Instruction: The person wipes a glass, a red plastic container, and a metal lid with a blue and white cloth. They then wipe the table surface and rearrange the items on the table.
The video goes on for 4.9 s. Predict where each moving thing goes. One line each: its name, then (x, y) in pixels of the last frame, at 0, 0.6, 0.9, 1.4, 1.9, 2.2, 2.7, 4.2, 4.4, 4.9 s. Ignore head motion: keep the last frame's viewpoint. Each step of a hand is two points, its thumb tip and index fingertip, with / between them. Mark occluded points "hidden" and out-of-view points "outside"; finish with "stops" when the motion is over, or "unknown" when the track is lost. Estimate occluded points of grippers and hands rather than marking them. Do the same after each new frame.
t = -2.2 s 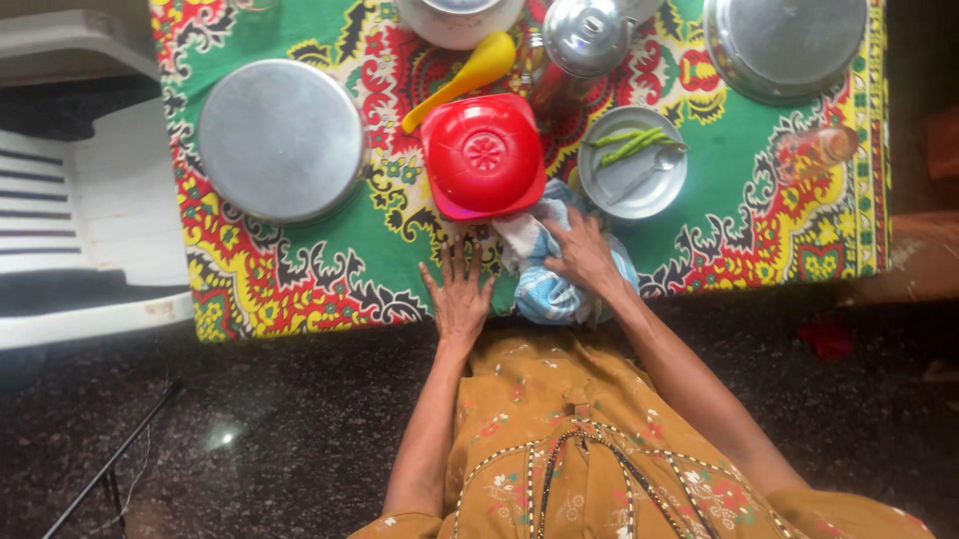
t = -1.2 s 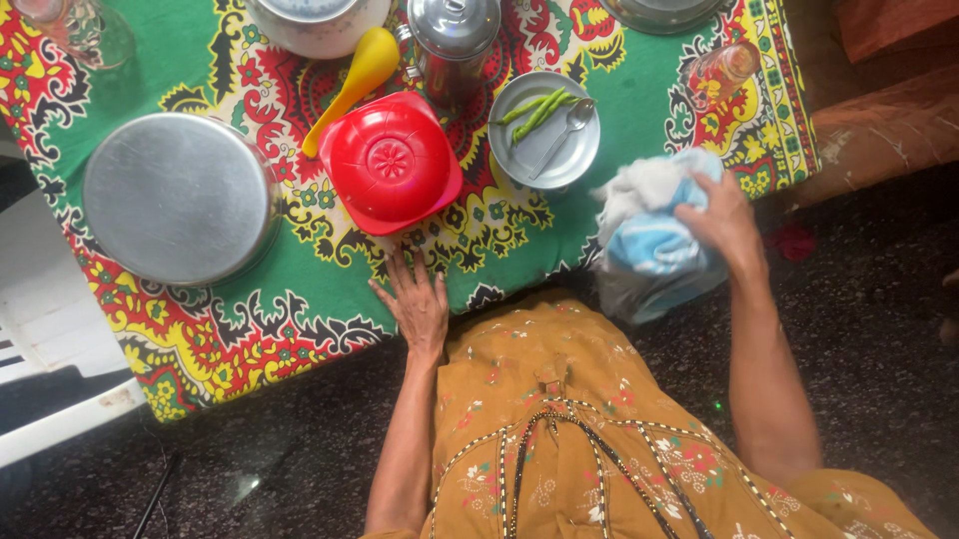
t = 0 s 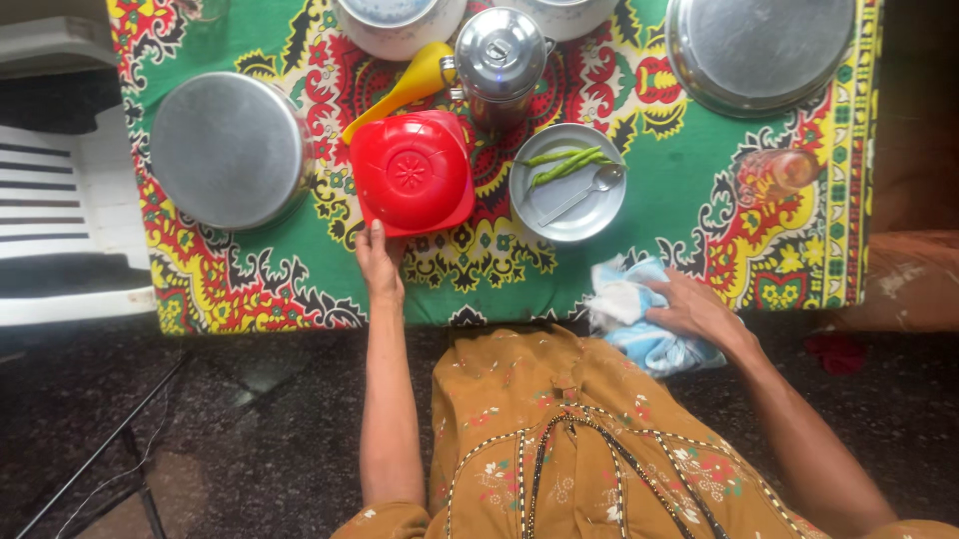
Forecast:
blue and white cloth: (647, 317) (464, 246) (444, 249) (433, 251) (414, 245) (384, 247) (379, 201) (353, 204) (374, 204) (350, 222)
yellow plastic serving spoon: (406, 87) (406, 87) (406, 87) (406, 87) (406, 87) (406, 87) (400, 67) (345, 183) (320, 157) (342, 169)
red plastic container: (411, 172) (379, 183) (357, 181) (278, 176) (174, 134) outside stops
left hand: (374, 225)/(378, 223) (384, 238)/(384, 225) (393, 244)/(388, 218) (402, 237)/(390, 222) (394, 240)/(393, 227) (378, 225)/(373, 220) (371, 109)/(361, 79) (340, 233)/(332, 210) (333, 227)/(342, 225) (343, 254)/(364, 233)
right hand: (646, 314)/(633, 278) (437, 243)/(416, 199) (411, 245)/(384, 208) (419, 253)/(386, 219) (397, 243)/(397, 187) (394, 232)/(396, 188) (351, 228)/(328, 175) (387, 181)/(369, 136) (414, 191)/(408, 142) (379, 222)/(349, 151)

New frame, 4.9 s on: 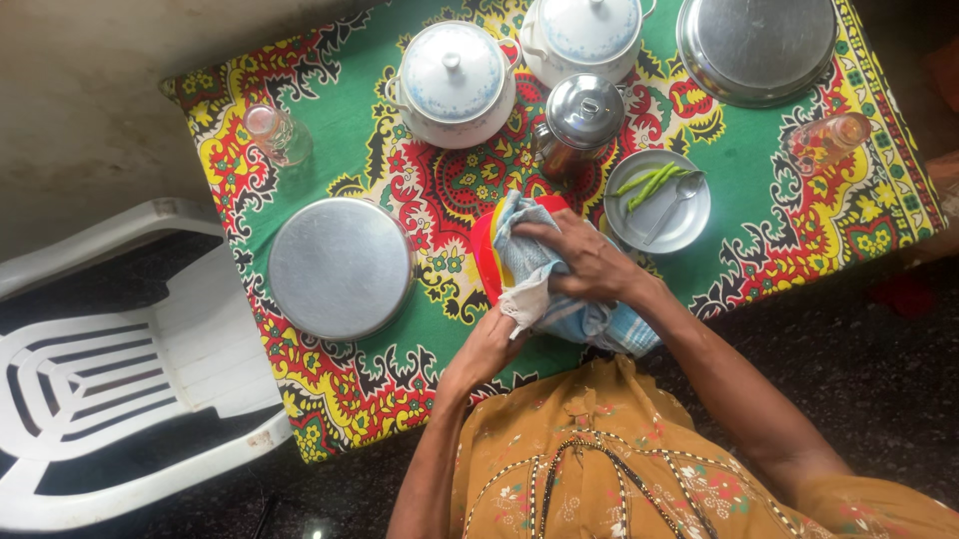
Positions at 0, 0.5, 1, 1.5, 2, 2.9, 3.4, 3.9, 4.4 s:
blue and white cloth: (557, 284) (572, 296) (545, 297) (558, 328) (553, 281) (572, 327) (555, 342) stops
yellow plastic serving spoon: (499, 247) (510, 226) (487, 201) (453, 214) (476, 203) (439, 206) (453, 216) (451, 104) (403, 95)
left hand: (522, 323)/(533, 298) (518, 321)/(533, 283) (472, 273)/(529, 265) (473, 243)/(497, 225) (490, 262)/(495, 252) (461, 253)/(456, 247) (461, 247)/(470, 239) (479, 256)/(444, 240) (497, 285)/(453, 253)
right hand: (552, 281)/(515, 226) (551, 296)/(523, 255) (537, 305)/(506, 261) (544, 341)/(510, 303) (551, 275)/(527, 235) (577, 363)/(535, 354) (496, 289)/(486, 277) (449, 167)/(445, 164) (391, 147)/(391, 146)

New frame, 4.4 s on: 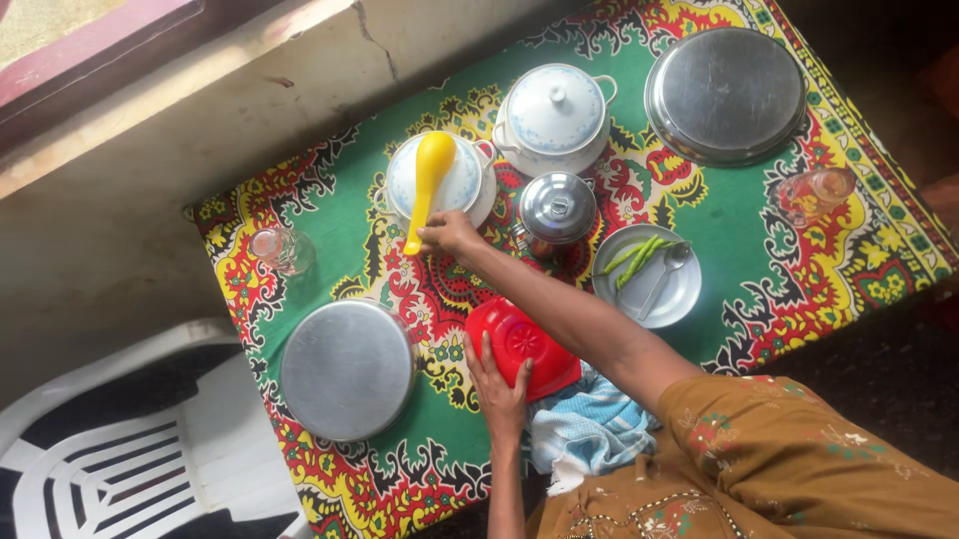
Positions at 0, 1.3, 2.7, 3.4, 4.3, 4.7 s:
blue and white cloth: (592, 428) (642, 393) (894, 324) (777, 296) (934, 273) (918, 180)
yellow plastic serving spoon: (427, 183) (401, 237) stops
red plastic container: (521, 346) (548, 332) (528, 329) stops
left hand: (529, 359)/(484, 330) (510, 355)/(478, 330) (686, 352)/(686, 320) (681, 354)/(671, 321) (706, 328)/(703, 292) (794, 197)/(787, 158)
right hand: (419, 230)/(419, 228) (574, 447)/(550, 419) (798, 330)/(816, 276) (711, 309)/(696, 285) (914, 284)/(931, 253) (870, 195)/(865, 166)

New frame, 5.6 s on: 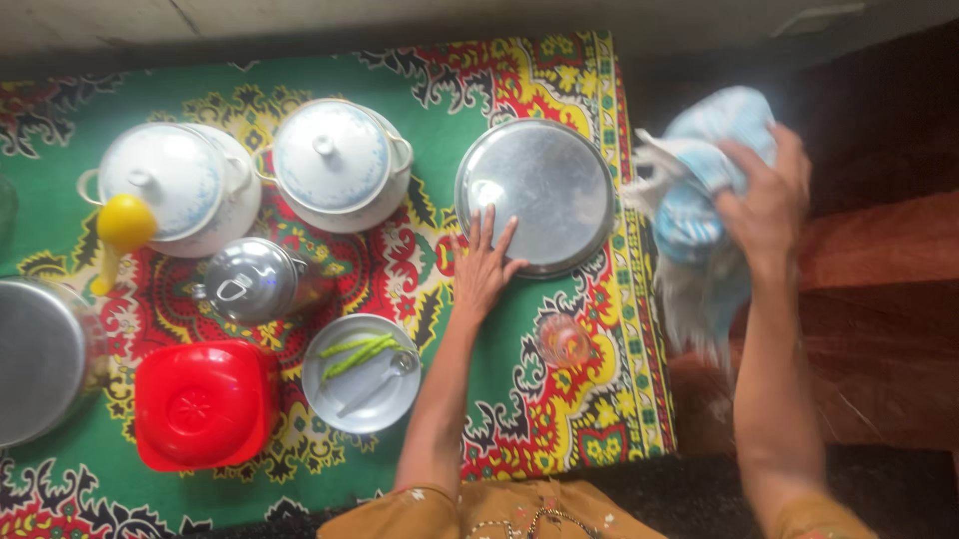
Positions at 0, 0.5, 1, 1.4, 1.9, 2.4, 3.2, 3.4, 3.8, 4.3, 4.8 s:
blue and white cloth: (701, 202) (525, 59) (496, 76) (596, 63) (595, 150) (605, 192) (726, 422) (623, 413) (501, 430) stops
left hand: (527, 263)/(513, 217) (527, 253)/(511, 208) (528, 254)/(511, 209) (528, 253)/(509, 209) (528, 260)/(511, 216) (530, 262)/(512, 219) (508, 354)/(508, 323) (489, 439)/(490, 401) (355, 432)/(361, 427) (389, 455)/(386, 430) (391, 460)/(393, 435)
right hand: (718, 183)/(722, 151) (457, 48)/(434, 34) (443, 60)/(430, 65) (600, 48)/(581, 39) (587, 171)/(561, 138) (607, 218)/(585, 186) (796, 436)/(784, 409) (710, 418)/(698, 409) (523, 430)/(537, 399) (493, 419)/(522, 379) (504, 418)/(518, 386)

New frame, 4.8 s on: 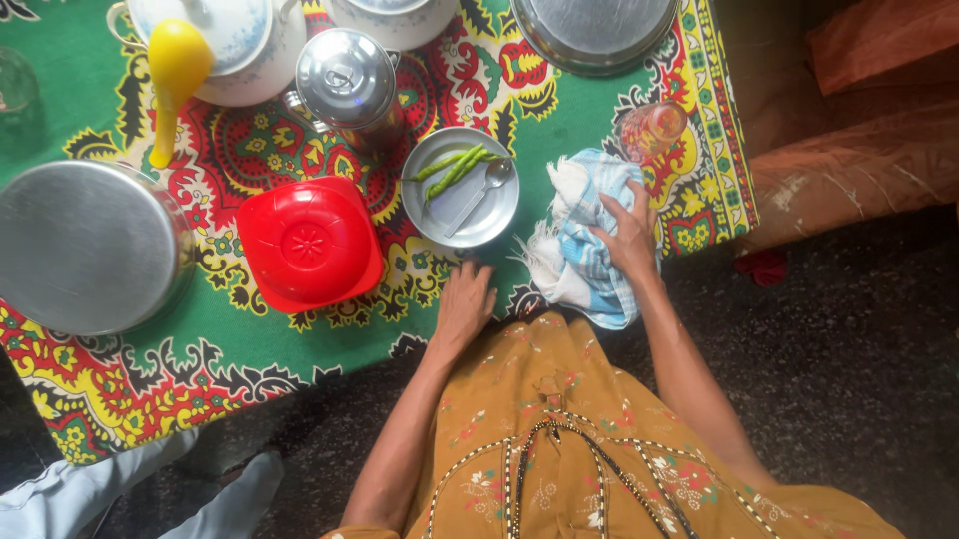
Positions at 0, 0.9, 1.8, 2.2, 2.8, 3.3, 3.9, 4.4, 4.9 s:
blue and white cloth: (590, 240) (579, 310) (653, 294) (739, 282) (786, 269) (625, 328) (506, 351) (511, 368) (489, 421)
left hand: (493, 293)/(490, 269) (548, 282)/(536, 274) (670, 258)/(669, 236) (601, 256)/(587, 257) (600, 359)/(607, 338) (646, 360)/(626, 349) (453, 424)/(408, 427) (549, 448)/(504, 365) (507, 474)/(492, 465)
right hand: (590, 232)/(601, 196) (596, 341)/(583, 297) (637, 350)/(619, 326) (861, 265)/(803, 206) (937, 237)/(920, 237) (648, 363)/(639, 328) (651, 307)/(629, 290) (553, 369)/(537, 362) (530, 402)/(514, 393)

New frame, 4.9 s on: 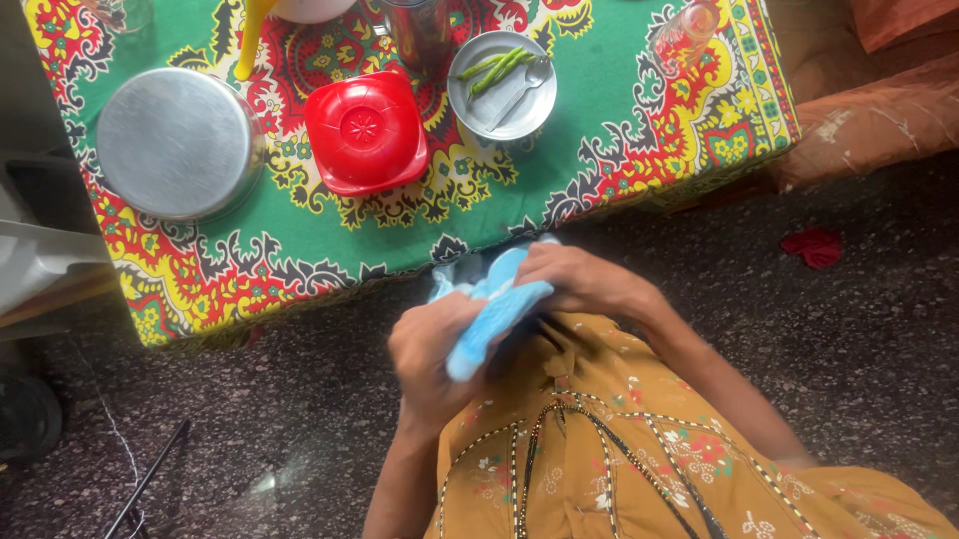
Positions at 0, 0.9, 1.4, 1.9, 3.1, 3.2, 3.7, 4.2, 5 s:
blue and white cloth: (491, 302) (386, 342) (465, 240) (484, 255) (507, 211) (486, 184) (527, 77) (504, 137) (764, 180)
left hand: (502, 321)/(488, 310) outside (494, 255)/(474, 231) (486, 265)/(467, 214) (349, 280)/(342, 236) (328, 93)/(316, 72) (551, 103)/(517, 46) (494, 149)/(451, 72) (583, 340)/(592, 324)
right hand: (535, 309)/(519, 298) (694, 100)/(704, 79) (508, 235)/(517, 212) (521, 250)/(507, 229) (728, 81)/(712, 59) (665, 40)/(657, 17) (556, 41)/outside (519, 111)/(492, 59) (824, 112)/(859, 33)

